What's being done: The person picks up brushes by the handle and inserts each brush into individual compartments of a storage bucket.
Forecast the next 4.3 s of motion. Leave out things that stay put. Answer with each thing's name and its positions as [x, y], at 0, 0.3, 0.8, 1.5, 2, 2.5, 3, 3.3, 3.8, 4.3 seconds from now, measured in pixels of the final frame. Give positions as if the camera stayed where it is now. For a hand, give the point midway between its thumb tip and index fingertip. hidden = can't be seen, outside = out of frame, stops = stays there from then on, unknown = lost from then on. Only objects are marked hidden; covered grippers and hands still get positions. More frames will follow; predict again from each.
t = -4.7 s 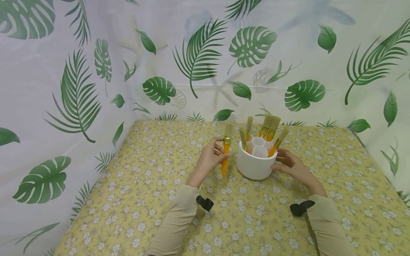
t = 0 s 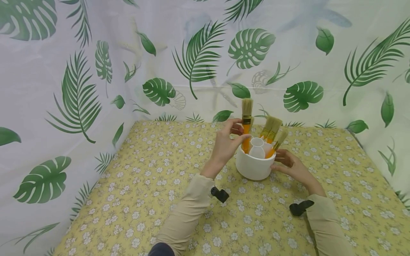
wide paintbrush with orange handle: [247, 124] [249, 124] [251, 125] [255, 128] [258, 131] [259, 133] [259, 139] [262, 143] [260, 147] [260, 147]
left hand: [250, 129] [252, 129] [253, 130] [258, 132] [260, 135] [261, 136] [261, 138] [259, 137] [255, 138] [252, 139]

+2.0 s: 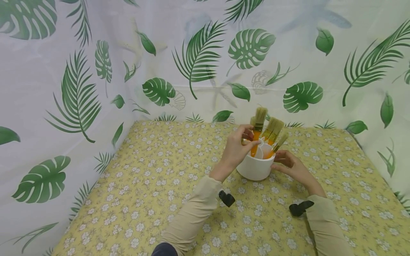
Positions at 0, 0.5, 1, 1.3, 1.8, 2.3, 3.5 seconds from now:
wide paintbrush with orange handle: [258, 131] [258, 133] [258, 139] [261, 143] [259, 147] stops
left hand: [259, 135] [260, 136] [260, 138] [259, 137] [255, 138] [252, 139] [243, 140]
right hand: [274, 157] [274, 157] [274, 157] [274, 157] [275, 157] [275, 155] [283, 144]

